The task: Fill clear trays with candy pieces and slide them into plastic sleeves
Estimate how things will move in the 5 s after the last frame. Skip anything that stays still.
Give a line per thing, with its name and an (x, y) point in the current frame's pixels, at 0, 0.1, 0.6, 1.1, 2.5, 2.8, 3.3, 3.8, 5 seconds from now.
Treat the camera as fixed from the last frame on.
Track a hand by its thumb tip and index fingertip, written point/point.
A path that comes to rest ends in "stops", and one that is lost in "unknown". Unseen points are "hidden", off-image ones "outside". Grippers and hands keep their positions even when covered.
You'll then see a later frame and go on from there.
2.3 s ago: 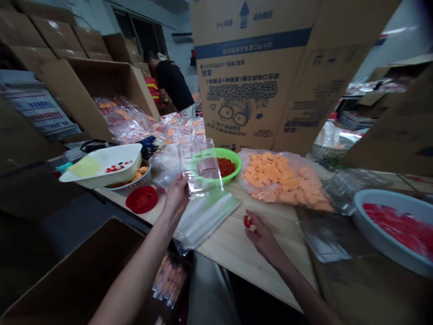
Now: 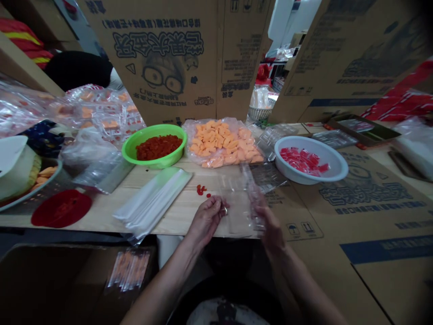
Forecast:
clear plastic tray: (236, 206) (236, 206) (201, 209) stops
clear plastic tray: (254, 197) (264, 201) (266, 207) (239, 196) (234, 204) (236, 208) stops
left hand: (226, 202)/(224, 204) (227, 202)/(224, 207) (210, 193)/(209, 191) (193, 203)/(197, 198) (185, 204)/(187, 204) (185, 197)/(185, 192) (213, 191)/(217, 191) (221, 186)/(225, 186) (170, 150)/(167, 152)
right hand: (256, 206)/(254, 183) (271, 206)/(264, 185) (271, 211)/(264, 194) (239, 195)/(236, 184) (227, 215)/(223, 204) (249, 215)/(246, 201) (248, 219)/(246, 203) (246, 220)/(244, 203) (250, 219)/(246, 207)

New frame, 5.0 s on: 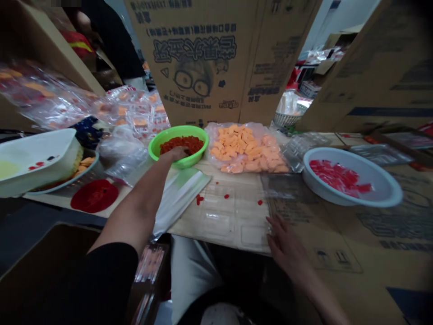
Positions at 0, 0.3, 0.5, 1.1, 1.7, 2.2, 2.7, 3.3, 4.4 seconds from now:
left hand: (192, 151)/(189, 153) (184, 148)/(185, 148) (195, 159)/(196, 156) (213, 187)/(211, 185) (217, 196)/(218, 196) (215, 190)/(215, 191) (222, 182)/(222, 183) (222, 188)/(220, 188) (226, 193)/(227, 192)
right hand: (272, 235)/(267, 221) (260, 227)/(253, 214) (246, 226)/(239, 212) (226, 234)/(217, 215) stops

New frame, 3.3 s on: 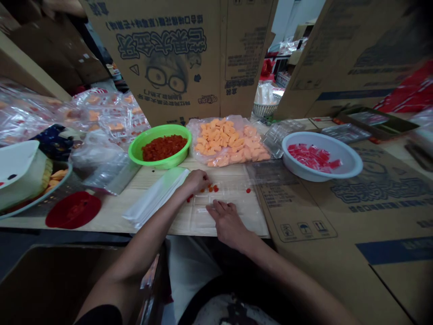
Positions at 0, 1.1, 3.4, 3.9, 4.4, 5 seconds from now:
right hand: (218, 225)/(208, 207) (218, 225)/(208, 207) (238, 213)/(231, 196) (244, 206)/(239, 191) (251, 216)/(239, 196) (254, 219)/(243, 198)

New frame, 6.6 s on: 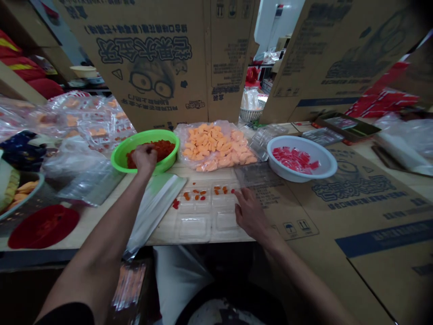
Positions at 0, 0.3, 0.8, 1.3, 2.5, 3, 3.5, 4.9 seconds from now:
left hand: (156, 151)/(157, 147) (229, 182)/(232, 183) (223, 199)/(228, 195) (212, 222)/(212, 206) (168, 220)/(172, 213) (187, 201)/(189, 195) (202, 201)/(203, 202) (192, 221)/(196, 217)
right hand: (237, 205)/(233, 192) (240, 221)/(235, 205) (242, 208)/(235, 192) (249, 209)/(240, 194) unknown

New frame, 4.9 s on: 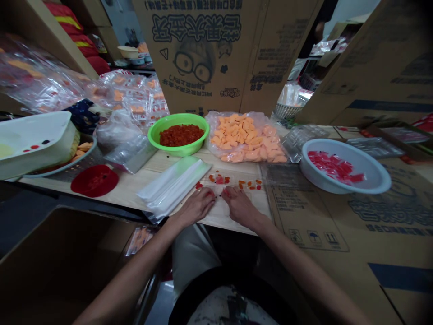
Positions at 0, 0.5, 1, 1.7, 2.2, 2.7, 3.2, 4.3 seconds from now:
pink candy packet: hidden hidden (189, 176) (244, 194) stops
pink candy packet: hidden hidden (248, 168) (259, 199) stops
left hand: (214, 204)/(217, 202) (213, 203)/(217, 203) (193, 178)/(196, 176) (249, 203)/(249, 196) (216, 192)/(221, 190) (213, 190)/(214, 191) (215, 196)/(217, 188) (216, 137)/(219, 134)
right hand: (233, 206)/(223, 198) (217, 188)/(214, 181) (251, 171)/(245, 166) (273, 200)/(264, 190) (258, 216)/(254, 200) (258, 216)/(253, 200) (257, 216)/(253, 199) (246, 136)/(245, 132)

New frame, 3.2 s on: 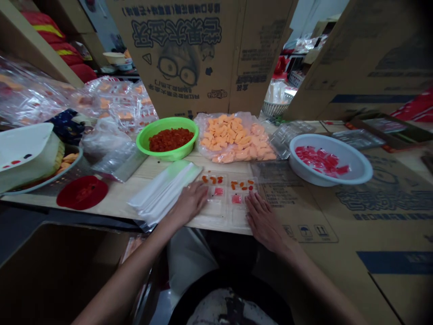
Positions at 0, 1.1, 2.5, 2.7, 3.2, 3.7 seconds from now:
left hand: (207, 200)/(208, 192) (206, 141)/(208, 138) (203, 215)/(209, 211) (203, 209)/(208, 203) (209, 150)/(209, 149) (218, 161)/(214, 158)
right hand: (250, 217)/(245, 201) (234, 138)/(234, 134) (225, 228)/(215, 219) (226, 212)/(218, 209) (238, 145)/(234, 139) (246, 157)/(245, 154)

